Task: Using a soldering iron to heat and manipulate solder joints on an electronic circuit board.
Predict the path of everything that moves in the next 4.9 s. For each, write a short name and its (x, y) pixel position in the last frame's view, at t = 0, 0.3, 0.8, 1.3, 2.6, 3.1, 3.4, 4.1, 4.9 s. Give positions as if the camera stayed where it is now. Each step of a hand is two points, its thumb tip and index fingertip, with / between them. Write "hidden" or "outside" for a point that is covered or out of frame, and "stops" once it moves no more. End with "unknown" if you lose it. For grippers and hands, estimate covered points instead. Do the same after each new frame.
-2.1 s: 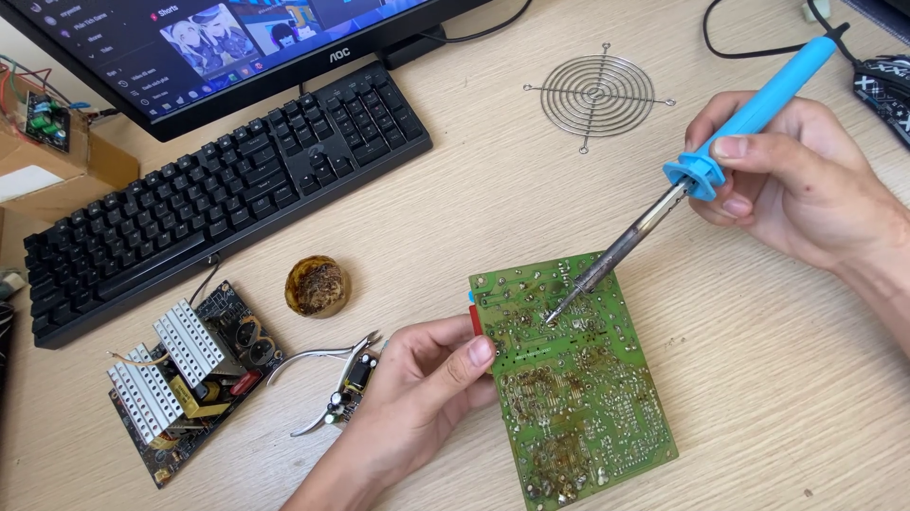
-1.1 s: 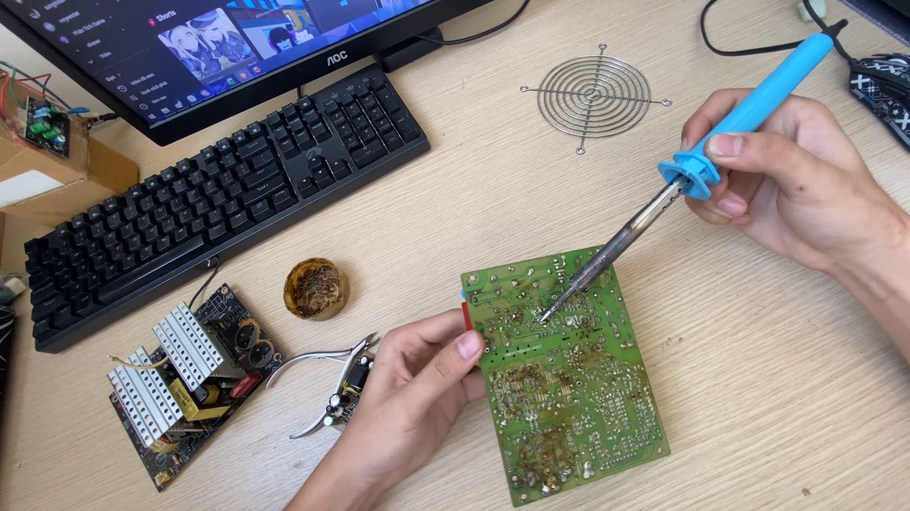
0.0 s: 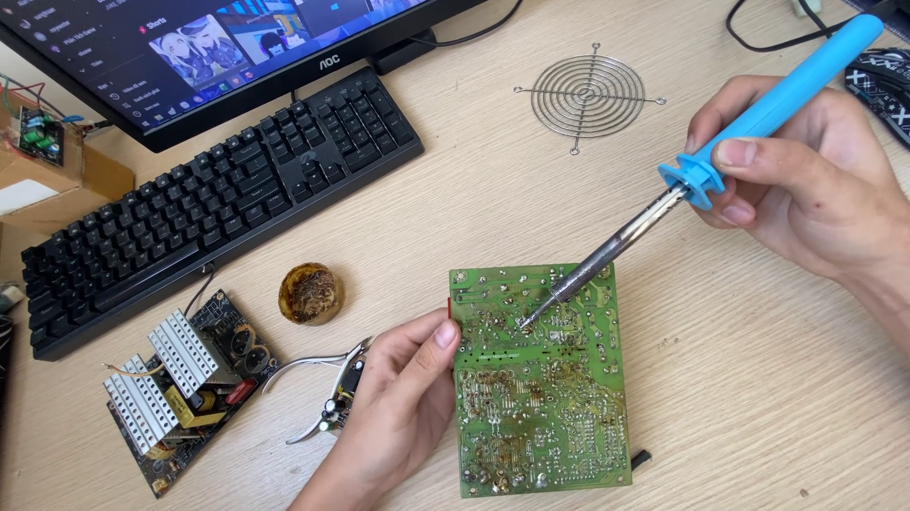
blue-handled soldering iron: (692, 177) (693, 178) (687, 179) (688, 176) (700, 164) (691, 168) (706, 153) (695, 164) (699, 173)
right hand: (718, 155)/(698, 152) (718, 154)/(696, 156) (712, 156)/(694, 151) (715, 155)/(696, 151) (708, 128)/(706, 153) (698, 134)/(699, 157) (717, 121)/(705, 141) (712, 130)/(695, 146) (722, 140)/(706, 145)

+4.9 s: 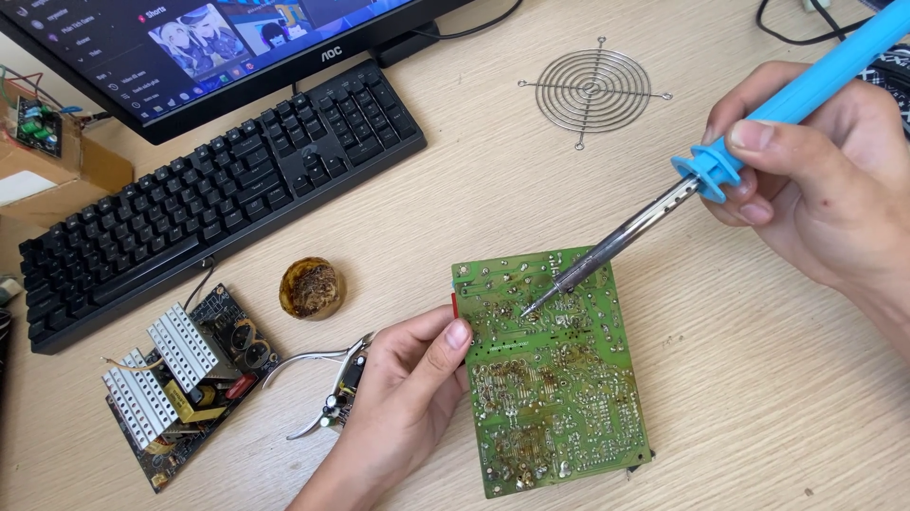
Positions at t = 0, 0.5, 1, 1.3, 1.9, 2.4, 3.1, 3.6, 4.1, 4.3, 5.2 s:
blue-handled soldering iron: (708, 169) (706, 170) (702, 168) (701, 166) (698, 168) (698, 167) (695, 175) (678, 187) (668, 187) (663, 189) (659, 190)
green circuit board: (549, 369) (552, 371) (554, 368) (555, 367) (556, 368) (555, 368) (549, 389) (511, 389) (499, 382) stops
left hand: (468, 331)/(507, 306) (472, 337)/(508, 308) (479, 356)/(504, 308) (482, 357)/(501, 314) (482, 356)/(507, 310) (471, 335)/(508, 308) (476, 338)/(517, 335) (509, 292)/(528, 313) (514, 273)/(471, 321) (513, 270)/(458, 314) (513, 269)/(489, 330)
right hand: (733, 136)/(715, 141) (730, 136)/(716, 142) (721, 131)/(711, 142) (719, 131)/(710, 143) (716, 134)/(707, 141) (715, 134)/(705, 142) (712, 143)/(697, 156) (688, 162)/(676, 172) (679, 162)/(667, 171) (674, 162)/(662, 174) (671, 165)/(658, 175)

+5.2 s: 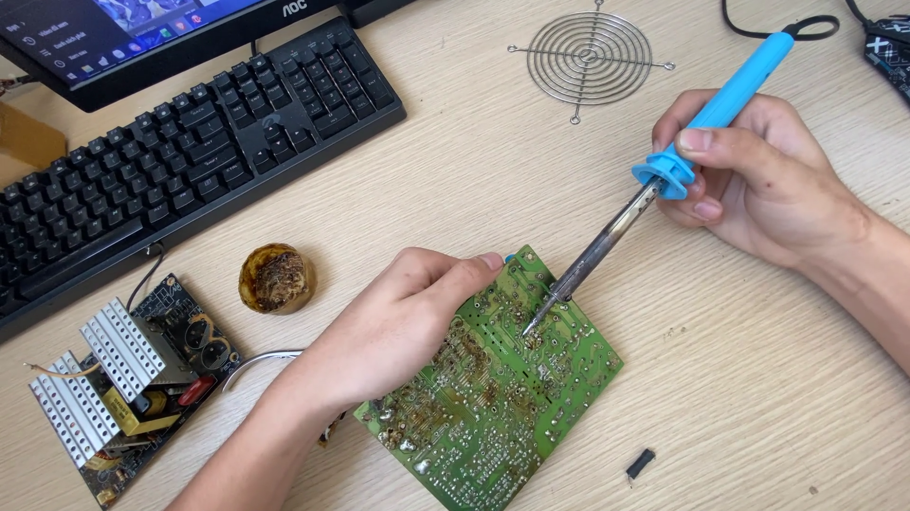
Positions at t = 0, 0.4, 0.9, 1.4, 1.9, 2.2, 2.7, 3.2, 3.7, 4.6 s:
blue-handled soldering iron: (665, 172) (662, 170) (662, 165) (669, 165) (673, 163) (672, 162) (672, 162) (673, 162) (674, 161) (682, 158)
left hand: (504, 260)/(478, 329) (498, 254)/(480, 326) (490, 251)/(456, 320) (487, 251)/(460, 320) (487, 252)/(471, 325) (488, 251)/(464, 322) (489, 252)/(473, 325) (493, 252)/(467, 322) (494, 252)/(480, 326) (493, 251)/(467, 314)
right hand: (680, 143)/(664, 155) (677, 139)/(660, 154) (677, 133)/(663, 157) (686, 133)/(666, 150) (691, 130)/(671, 146) (690, 131)/(671, 146) (690, 131)/(670, 145) (689, 132)/(672, 144) (691, 131)/(676, 143) (699, 132)/(683, 144)

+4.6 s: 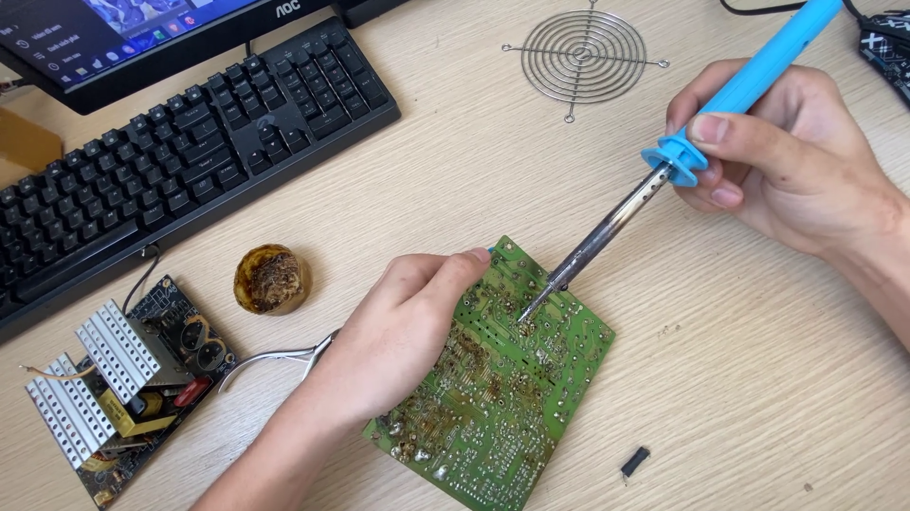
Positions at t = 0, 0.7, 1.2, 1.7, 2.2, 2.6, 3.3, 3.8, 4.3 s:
blue-handled soldering iron: (675, 158) (674, 158) (675, 157) (675, 159) (673, 162) (673, 161) (674, 160) (659, 162) (657, 163)
left hand: (487, 251)/(461, 315) (487, 249)/(477, 322) (488, 249)/(460, 323) (489, 253)/(457, 328) (489, 255)/(452, 330) (488, 252)/(438, 316) (486, 250)/(470, 325) (486, 251)/(440, 315) (488, 248)/(451, 320)
right hand: (691, 132)/(676, 143) (690, 131)/(675, 141) (692, 130)/(675, 140) (690, 132)/(674, 141) (690, 134)/(673, 143) (688, 133)/(672, 144) (690, 133)/(673, 143) (671, 137)/(655, 150) (671, 135)/(653, 150)

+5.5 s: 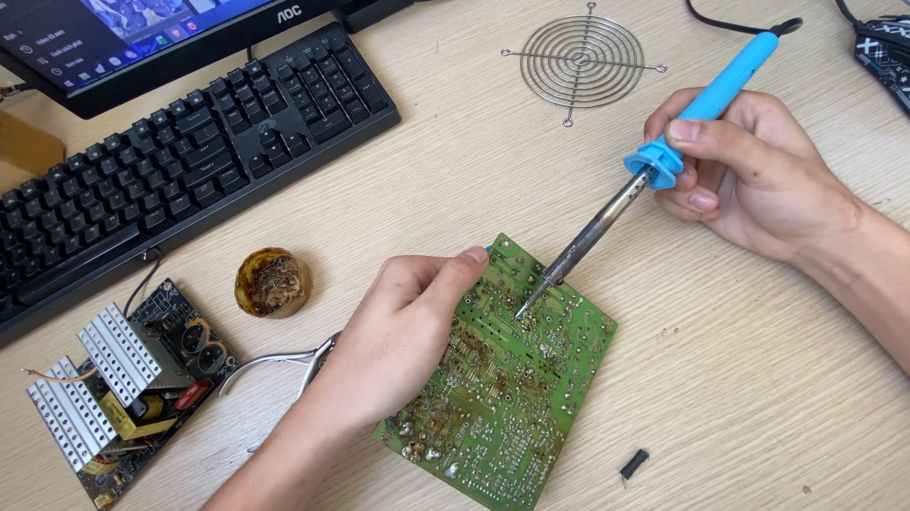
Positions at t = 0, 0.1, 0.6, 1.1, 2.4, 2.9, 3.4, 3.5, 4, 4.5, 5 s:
left hand: (484, 249)/(445, 317) (484, 250)/(442, 315) (484, 249)/(440, 311) (484, 250)/(426, 308) (461, 250)/(473, 257) (470, 251)/(461, 316) (472, 248)/(476, 320) (472, 248)/(494, 303) (474, 249)/(434, 314) stops

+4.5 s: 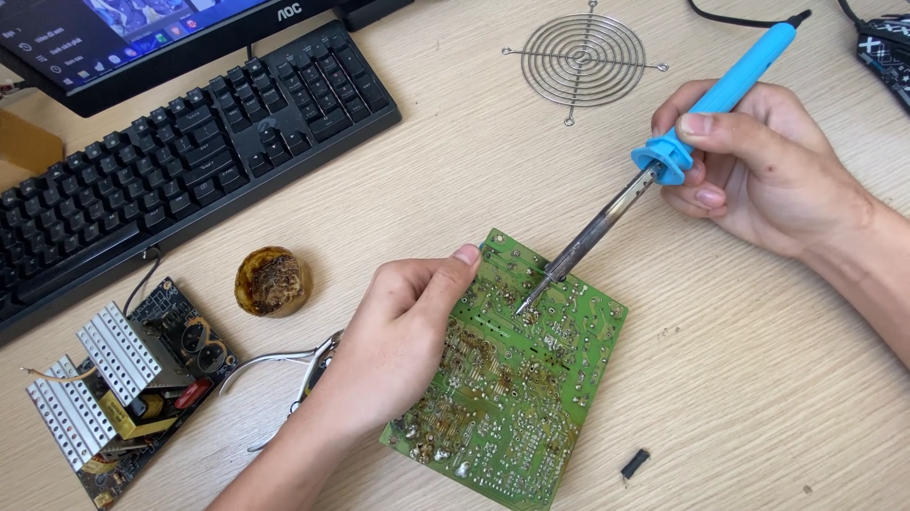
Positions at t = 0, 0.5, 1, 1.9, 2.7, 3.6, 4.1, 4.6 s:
blue-handled soldering iron: (664, 156) (667, 155) (669, 146) (661, 136) (668, 131) (693, 130) (705, 154) (688, 156)
green circuit board: (506, 373) (506, 374) (516, 355) (502, 296) (503, 289) (495, 276) (517, 380) (512, 383)
left hand: (475, 248)/(424, 311) (475, 248)/(428, 312) (458, 243)/(410, 308) (393, 250)/(404, 247) (389, 244)/(413, 239) (386, 227)/(395, 293) (477, 266)/(432, 324) (485, 273)/(433, 325)
right hand: (682, 126)/(659, 144) (683, 123)/(663, 144) (688, 115)/(664, 131) (692, 112)/(667, 114) (706, 104)/(678, 106) (738, 102)/(716, 94) (732, 108)/(705, 125) (710, 117)/(683, 133)

